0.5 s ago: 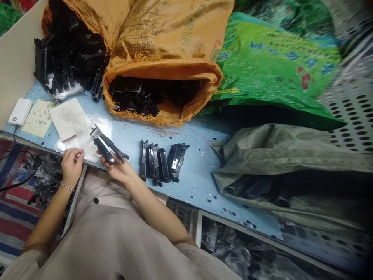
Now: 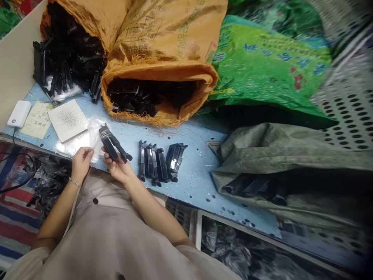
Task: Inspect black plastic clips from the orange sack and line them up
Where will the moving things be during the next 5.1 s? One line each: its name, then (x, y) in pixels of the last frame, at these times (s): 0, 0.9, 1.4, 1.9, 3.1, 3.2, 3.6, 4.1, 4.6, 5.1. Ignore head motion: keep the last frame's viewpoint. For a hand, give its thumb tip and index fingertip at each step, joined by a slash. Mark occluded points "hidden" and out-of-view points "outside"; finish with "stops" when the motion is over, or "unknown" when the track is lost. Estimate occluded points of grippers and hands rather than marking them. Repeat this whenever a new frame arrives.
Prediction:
bunch of black plastic clips: (114, 144) (97, 149) (90, 158) hidden hidden hidden hidden hidden hidden hidden
bunch of black plastic clips: (145, 160) (145, 160) (145, 160) (137, 161) (107, 154) (107, 153) (109, 152) (59, 190) hidden hidden
bunch of black plastic clips: (159, 165) (159, 165) (159, 165) (159, 165) (159, 165) (159, 165) (159, 165) (159, 165) (151, 162) (117, 142)
small clear plastic bag: (96, 143) (96, 146) (90, 157) hidden hidden hidden hidden hidden hidden hidden
small clear plastic bag: hidden hidden hidden hidden (96, 141) (95, 141) (93, 146) (68, 189) hidden hidden
left hand: (94, 153)/(93, 152) (93, 166)/(88, 164) (79, 169)/(70, 171) (62, 188)/(55, 191) (89, 146)/(95, 134) (90, 150)/(96, 136) (85, 162)/(88, 144) (68, 187)/(72, 180) (86, 172)/(86, 173) (100, 147)/(96, 148)
right hand: (110, 150)/(103, 149) (103, 151)/(102, 146) (91, 194)/(86, 193) (145, 166)/(145, 158) (111, 157)/(109, 160) (107, 157)/(105, 159) (105, 156)/(101, 158) (121, 166)/(118, 160) (157, 167)/(156, 154) (116, 152)/(112, 148)

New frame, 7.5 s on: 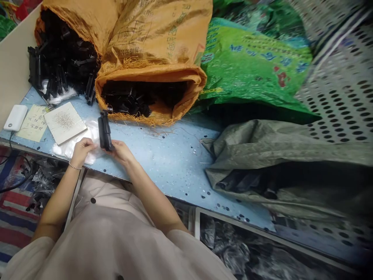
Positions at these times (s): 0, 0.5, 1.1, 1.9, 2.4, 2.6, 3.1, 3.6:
bunch of black plastic clips: (105, 131) (118, 139) (121, 149) (49, 196) hidden hidden hidden hidden
bunch of black plastic clips: hidden hidden hidden hidden (146, 117) (114, 144) (123, 149) (136, 155)
small clear plastic bag: (93, 146) (99, 145) (102, 145) (49, 194) hidden hidden hidden hidden
left hand: (97, 145)/(92, 146) (96, 145)/(92, 140) (92, 149)/(97, 136) (55, 199)/(59, 194) (79, 182)/(76, 187) (99, 163)/(103, 149) (127, 141)/(127, 141) (135, 147)/(134, 145)
right hand: (106, 141)/(106, 145) (117, 151)/(112, 151) (118, 163)/(116, 165) (111, 135)/(109, 125) (135, 118)/(137, 113) (127, 147)/(117, 153) (136, 137)/(132, 149) (143, 111)/(144, 110)

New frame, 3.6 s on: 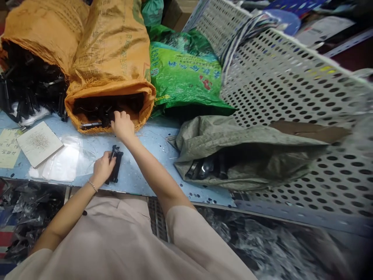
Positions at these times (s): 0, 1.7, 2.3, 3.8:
bunch of black plastic clips: (115, 164) (129, 170) stops
bunch of black plastic clips: hidden hidden (107, 153) (102, 165)
left hand: (112, 157)/(112, 154) (108, 157)/(106, 150) (100, 141)/(113, 142) (98, 156)/(97, 149)
right hand: (113, 123)/(114, 122) (117, 117)/(118, 118) (120, 151)/(118, 151) (95, 123)/(93, 118)

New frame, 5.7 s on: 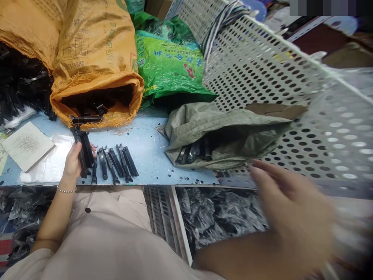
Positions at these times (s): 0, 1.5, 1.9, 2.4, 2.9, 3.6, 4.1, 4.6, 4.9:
bunch of black plastic clips: (85, 150) (88, 167) (94, 171) stops
bunch of black plastic clips: hidden (115, 111) (109, 141) (94, 141) (82, 149) (106, 150) (101, 148) (93, 152) (96, 150)
left hand: (80, 141)/(87, 143) (92, 152)/(93, 145) (96, 146)/(96, 137) (101, 147)/(93, 131) (81, 143)/(83, 143) (98, 158)/(98, 147) (87, 164)/(84, 166) (77, 161)/(74, 156) (76, 164)/(78, 164)
right hand: (246, 167)/(237, 159) (123, 114)/(119, 114) (103, 131)/(107, 129) (107, 131)/(104, 133) (89, 165)/(94, 168) (105, 168)/(104, 155) (104, 162)/(102, 156) (97, 163)/(94, 164) (101, 160)/(99, 162)

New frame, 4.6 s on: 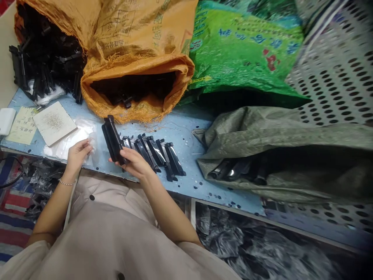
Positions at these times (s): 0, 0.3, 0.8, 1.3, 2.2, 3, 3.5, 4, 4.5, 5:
bunch of black plastic clips: (148, 153) (148, 153) (148, 153) (148, 153) (148, 153) (148, 153) (148, 153) (148, 153) (148, 153) (138, 154)
bunch of black plastic clips: (115, 156) (115, 156) (115, 156) (115, 156) (116, 154) (81, 133) (85, 153) (89, 150) (77, 148) hidden
bunch of black plastic clips: (114, 140) (117, 138) (135, 156) (123, 156) hidden hidden hidden hidden hidden hidden
small clear plastic bag: (96, 152) (99, 154) (112, 150) (118, 146) hidden hidden hidden hidden hidden hidden
small clear plastic bag: hidden hidden hidden hidden hidden (77, 148) (80, 146) (83, 142) (87, 146) hidden
left hand: (95, 146)/(93, 140) (94, 148)/(96, 148) (107, 142)/(111, 135) (105, 147)/(111, 130) (60, 191)/(55, 193) (75, 144)/(74, 145) (70, 142)/(76, 141) (73, 146)/(76, 133) (91, 175)/(99, 160) (58, 190)/(57, 189)
right hand: (116, 152)/(112, 152) (120, 149)/(117, 151) (146, 162)/(126, 167) (135, 156)/(120, 166) (127, 161)/(127, 157) (87, 143)/(88, 144) (98, 162)/(98, 162) (97, 159)/(93, 159) (90, 162)/(88, 162) (145, 162)/(144, 149)

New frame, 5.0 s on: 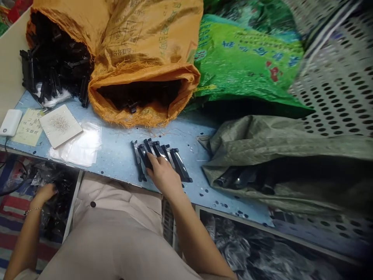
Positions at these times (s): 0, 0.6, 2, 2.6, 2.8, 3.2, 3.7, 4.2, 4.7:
bunch of black plastic clips: (180, 165) (180, 165) (180, 165) (180, 165) (180, 165) (180, 165) (180, 165) (175, 166) (123, 152)
bunch of black plastic clips: (164, 153) (164, 153) (154, 157) (102, 144) (113, 143) (105, 162) (99, 157) hidden hidden
bunch of black plastic clips: (143, 159) (101, 140) hidden hidden hidden hidden hidden hidden hidden
left hand: (60, 192)/(59, 191) (90, 147)/(86, 148) (71, 183)/(69, 182) (93, 148)/(91, 150) (85, 151)/(89, 149) (85, 152)/(91, 145) (89, 166)/(98, 150) (55, 198)/(55, 199) (89, 151)/(87, 151)
right hand: (150, 167)/(149, 154) (102, 151)/(100, 150) (156, 167)/(155, 157) (107, 156)/(105, 155) (114, 154)/(114, 153) (113, 171)/(110, 171) (100, 164)/(98, 164) (172, 165)/(173, 158) (127, 158)/(124, 159)

